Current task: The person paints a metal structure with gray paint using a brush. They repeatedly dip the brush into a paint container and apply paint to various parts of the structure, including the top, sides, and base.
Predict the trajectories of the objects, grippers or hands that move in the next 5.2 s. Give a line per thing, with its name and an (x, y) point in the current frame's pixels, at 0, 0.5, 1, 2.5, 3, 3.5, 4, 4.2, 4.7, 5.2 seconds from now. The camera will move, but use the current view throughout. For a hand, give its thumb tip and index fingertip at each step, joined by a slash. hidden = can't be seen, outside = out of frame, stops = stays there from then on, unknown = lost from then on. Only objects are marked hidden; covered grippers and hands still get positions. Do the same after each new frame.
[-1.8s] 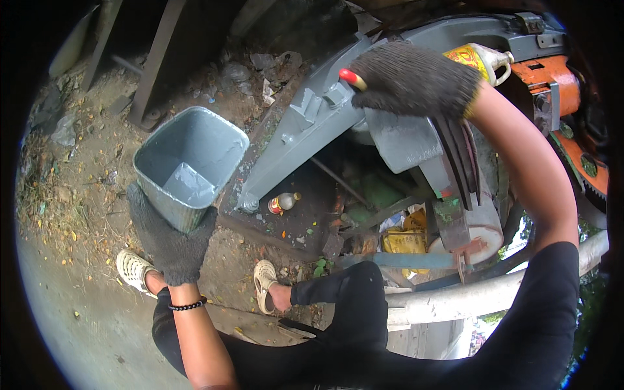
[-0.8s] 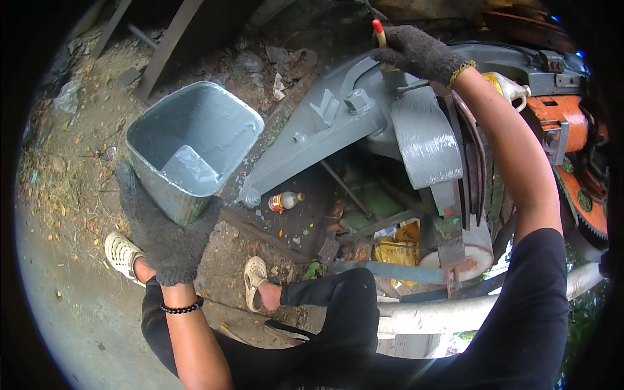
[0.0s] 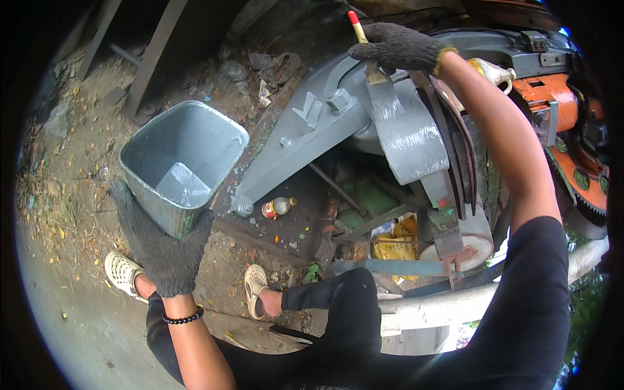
green plastic paint container with gray interior: (182, 166) (183, 165) (183, 164) (194, 163) (191, 165) (188, 165) (194, 165) (191, 163) (198, 167) (206, 167)
paintbrush with red-tipped wooden handle: (372, 68) (381, 69) (374, 58) (384, 86) (447, 181) (366, 64) (368, 98) (382, 165) (403, 184) (415, 217)
right hand: (351, 54)/(365, 49) (364, 65)/(371, 56) (356, 51)/(365, 44) (373, 84)/(371, 65) (451, 193)/(448, 160) (342, 51)/(355, 46) (347, 97)/(349, 81) (401, 194)/(376, 164) (406, 222)/(390, 198) (404, 250)/(408, 233)

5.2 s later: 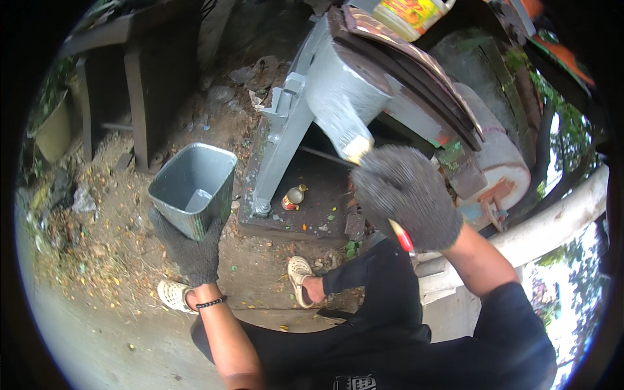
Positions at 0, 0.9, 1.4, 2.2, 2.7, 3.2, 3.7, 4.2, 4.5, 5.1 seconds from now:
green plastic paint container with gray interior: (194, 188) (182, 229) (181, 257) (177, 134) (201, 103) (226, 98) (225, 107) (219, 106) (223, 111) (220, 107)
paintbrush with red-tipped wooden handle: (366, 164) (381, 164) (370, 218) (246, 199) (237, 168) (244, 183) (270, 120) (304, 62) (309, 64) (314, 66)
left hand: (220, 215)/(152, 204) (213, 253)/(134, 246) (220, 285)/(127, 300) (181, 164)/(165, 138) (193, 125)/(185, 110) (220, 113)/(206, 94) (221, 126)/(207, 96) (212, 123)/(203, 97) (216, 132)/(202, 104) (215, 127)/(199, 100)
right hand: (371, 202)/(357, 183) (371, 198)/(369, 185) (371, 238)/(370, 225) (245, 213)/(246, 195) (227, 176)/(234, 162) (237, 187)/(243, 172) (250, 141)/(260, 113) (290, 75)/(293, 65) (298, 76)/(301, 63) (301, 80)/(304, 68)

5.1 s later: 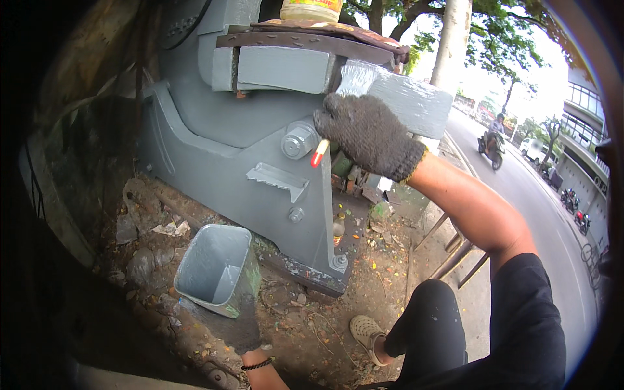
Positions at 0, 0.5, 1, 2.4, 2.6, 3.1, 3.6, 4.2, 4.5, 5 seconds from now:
green plastic paint container with gray interior: (215, 270) (218, 268) (221, 264) (229, 263) (226, 261) (229, 261) (233, 258) (205, 260) (209, 253) (223, 259)
paintbrush with red-tipped wooden handle: (340, 110) (350, 113) (359, 124) (390, 150) (387, 189) (410, 198) (423, 195) (464, 189) (480, 151) (471, 148)
left hand: (245, 287)/(186, 296) (248, 286)/(186, 289) (253, 282)/(188, 283) (254, 284)/(193, 281) (252, 282)/(191, 279) (252, 280)/(190, 276) (257, 276)/(191, 271) (229, 282)/(165, 281) (229, 282)/(168, 278) (257, 291)/(180, 285)
right hand: (337, 135)/(323, 121) (346, 133)/(327, 113) (355, 145)/(333, 126) (385, 173)/(373, 157) (383, 202)/(374, 187) (407, 213)/(393, 192) (422, 216)/(409, 197) (472, 204)/(465, 191) (477, 173)/(477, 155) (468, 171)/(468, 159)

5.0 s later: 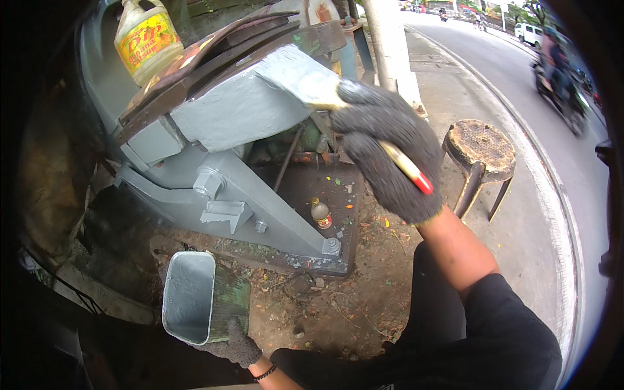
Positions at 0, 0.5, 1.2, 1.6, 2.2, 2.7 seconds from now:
green plastic paint container with gray interior: (204, 299) (226, 304) (236, 313) (245, 349) (265, 358) (246, 385)
paintbrush with red-tipped wooden handle: (346, 112) (349, 88) (357, 108) (343, 118) (310, 91) (288, 86)
left hand: (231, 316)/(186, 325) (253, 320)/(207, 335) (275, 327)/(219, 352) (285, 360)/outside (309, 366)/outside outside
right hand: (353, 152)/(345, 134) (373, 123)/(362, 111) (374, 108)/(354, 105) (346, 106)/(332, 107) (322, 87)/(312, 89) (301, 86)/(292, 89)

